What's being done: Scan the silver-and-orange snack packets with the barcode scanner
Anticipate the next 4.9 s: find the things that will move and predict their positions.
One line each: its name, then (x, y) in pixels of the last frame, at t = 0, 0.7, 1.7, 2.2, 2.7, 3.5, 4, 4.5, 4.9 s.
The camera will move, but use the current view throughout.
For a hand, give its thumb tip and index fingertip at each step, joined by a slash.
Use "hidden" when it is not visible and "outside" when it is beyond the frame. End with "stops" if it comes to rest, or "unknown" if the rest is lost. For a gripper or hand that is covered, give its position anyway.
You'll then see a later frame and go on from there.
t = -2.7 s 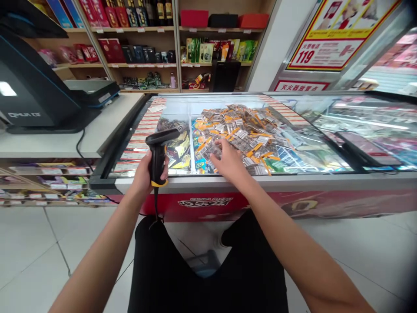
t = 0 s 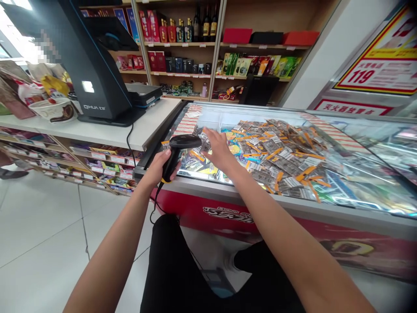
black barcode scanner: (178, 152) (161, 143) (163, 141) (170, 146) (170, 146) (170, 146) (179, 154) stops
silver-and-orange snack packet: (201, 146) (178, 146) (176, 143) (180, 149) (180, 149) (180, 149) hidden hidden hidden
silver-and-orange snack packet: hidden hidden hidden hidden (248, 142) (248, 136) (210, 132) stops
left hand: (171, 150)/(177, 163) (154, 137)/(165, 145) (159, 139)/(168, 148) (166, 144)/(173, 153) (165, 144)/(174, 151) (167, 145)/(173, 153) (173, 151)/(176, 164) (176, 149)/(180, 161) (176, 149)/(178, 161)
right hand: (204, 152)/(200, 128) (187, 147)/(185, 145) (180, 146)/(181, 139) (238, 152)/(243, 150) (244, 146)/(249, 141) (238, 145)/(251, 127) (214, 130)/(217, 123) stops

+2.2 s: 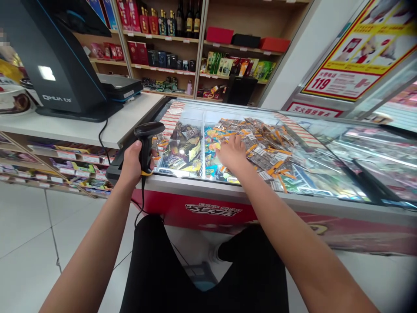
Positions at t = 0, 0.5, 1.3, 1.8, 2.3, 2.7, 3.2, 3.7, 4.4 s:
black barcode scanner: (147, 143) (146, 143) (147, 142) (156, 151) (159, 150) (159, 149) (143, 139) (145, 139) (148, 141)
silver-and-orange snack packet: hidden (227, 139) (227, 133) (191, 129) (191, 129) (191, 129) (179, 140) (173, 140) (164, 145)
left hand: (142, 140)/(150, 150) (140, 141)/(151, 148) (143, 141)/(151, 151) (149, 148)/(154, 161) (152, 146)/(159, 158) (153, 146)/(156, 158) (138, 134)/(146, 146) (141, 136)/(149, 145) (145, 137)/(152, 146)
right hand: (218, 148)/(223, 147) (224, 143)/(229, 138) (219, 142)/(230, 125) (195, 126)/(198, 120) (194, 127)/(196, 121) (194, 127)/(197, 122) (182, 145)/(187, 140) (175, 148)/(176, 140) unknown

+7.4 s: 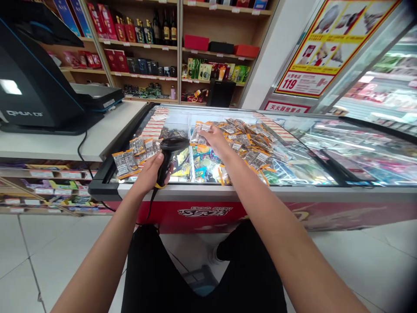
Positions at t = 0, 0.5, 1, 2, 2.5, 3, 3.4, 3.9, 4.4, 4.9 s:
black barcode scanner: (169, 155) (173, 158) (148, 148) (161, 151) (176, 158) (183, 160) (188, 162) (151, 147) (153, 147) (157, 147)
silver-and-orange snack packet: (201, 133) (198, 133) (179, 151) hidden hidden hidden hidden hidden hidden hidden
silver-and-orange snack packet: hidden hidden hidden (227, 145) (229, 134) (213, 137) (213, 138) (188, 149) (170, 148) hidden
left hand: (165, 153)/(171, 164) (168, 154)/(170, 167) (144, 143)/(153, 154) (155, 149)/(164, 156) (172, 152)/(182, 158) (180, 157)/(181, 170) (184, 160)/(182, 171) (145, 146)/(157, 155) (148, 146)/(158, 155) (152, 146)/(159, 156)
right hand: (197, 132)/(202, 131) (191, 133)/(198, 132) (183, 144)/(196, 140) (217, 151)/(228, 141) (225, 136)/(230, 123) (212, 139)/(213, 137) (212, 139)/(212, 140) (190, 148)/(198, 142) (176, 150)/(168, 143) (208, 148)/(212, 149)

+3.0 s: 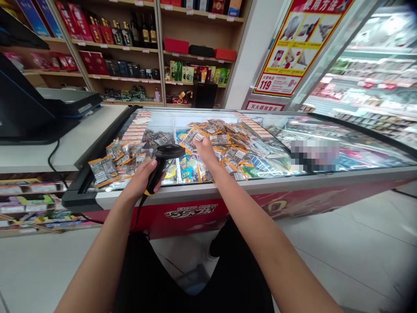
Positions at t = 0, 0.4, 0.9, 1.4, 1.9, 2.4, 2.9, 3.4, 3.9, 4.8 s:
black barcode scanner: (162, 163) (167, 164) (128, 152) (131, 152) (135, 152) (137, 151) (151, 155) (153, 156) (148, 154) (154, 156)
silver-and-orange snack packet: (194, 138) (193, 139) (171, 152) (151, 152) hidden hidden hidden hidden hidden hidden
silver-and-orange snack packet: hidden hidden hidden hidden hidden (197, 141) (187, 143) (175, 146) (162, 155) hidden
left hand: (159, 160)/(162, 172) (162, 162)/(163, 173) (121, 151)/(136, 160) (124, 151)/(137, 159) (128, 151)/(138, 161) (131, 151)/(141, 160) (147, 154)/(152, 163) (148, 154)/(153, 165) (141, 151)/(151, 161) (148, 158)/(155, 164)
right hand: (193, 140)/(194, 138) (193, 140)/(194, 141) (173, 151)/(180, 144) (158, 153)/(150, 147) (190, 149)/(195, 150) (199, 148)/(197, 140) unknown

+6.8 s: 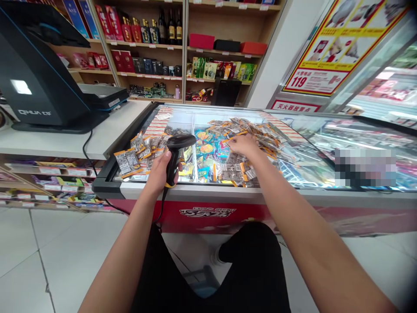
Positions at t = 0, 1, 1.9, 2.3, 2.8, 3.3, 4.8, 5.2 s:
black barcode scanner: (176, 153) (173, 151) (175, 152) (178, 153) (189, 161) (178, 154) (189, 162) (170, 150)
silver-and-orange snack packet: (228, 143) (197, 142) hidden hidden hidden hidden hidden hidden
silver-and-orange snack packet: hidden hidden (230, 157) (231, 139) (214, 135) (199, 151) hidden hidden
silver-and-orange snack packet: hidden hidden hidden hidden hidden hidden (214, 138) (202, 144)
left hand: (171, 150)/(177, 161) (167, 150)/(175, 161) (169, 150)/(176, 160) (172, 152)/(179, 159) (184, 160)/(183, 171) (174, 156)/(179, 159) (181, 167)/(187, 168) (167, 158)/(173, 156)
right hand: (227, 146)/(233, 143) (197, 140)/(201, 137) (231, 161)/(228, 149) (229, 140)/(231, 131) (219, 127)/(220, 128) (205, 142)/(204, 143) (212, 139)/(218, 139) (203, 140)/(206, 143)

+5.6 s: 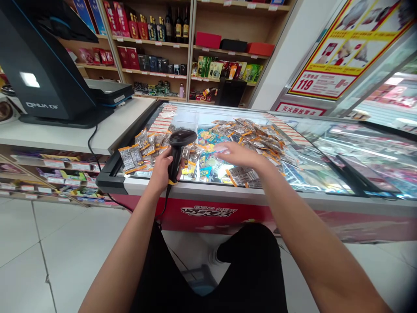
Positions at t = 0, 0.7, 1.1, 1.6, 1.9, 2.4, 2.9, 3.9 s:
black barcode scanner: (179, 149) (183, 151) (186, 155) (181, 152) (182, 152) (185, 154) (195, 162) (190, 155)
silver-and-orange snack packet: hidden (224, 149) (214, 148) (206, 152) (195, 156) (194, 160) hidden hidden
silver-and-orange snack packet: hidden hidden hidden hidden hidden (259, 166) (233, 147) (203, 159)
left hand: (174, 158)/(180, 156) (178, 160)/(184, 157) (177, 162)/(186, 160) (174, 159)/(183, 157) (175, 160)/(183, 157) (178, 162)/(185, 161) (186, 169)/(191, 174) (183, 162)/(189, 160)
right hand: (214, 155)/(211, 151) (225, 151)/(231, 147) (212, 150)/(225, 153) (211, 149)/(214, 148) (198, 157)/(197, 151) (254, 162)/(264, 158) (240, 140)/(242, 138) (202, 163)/(203, 155)

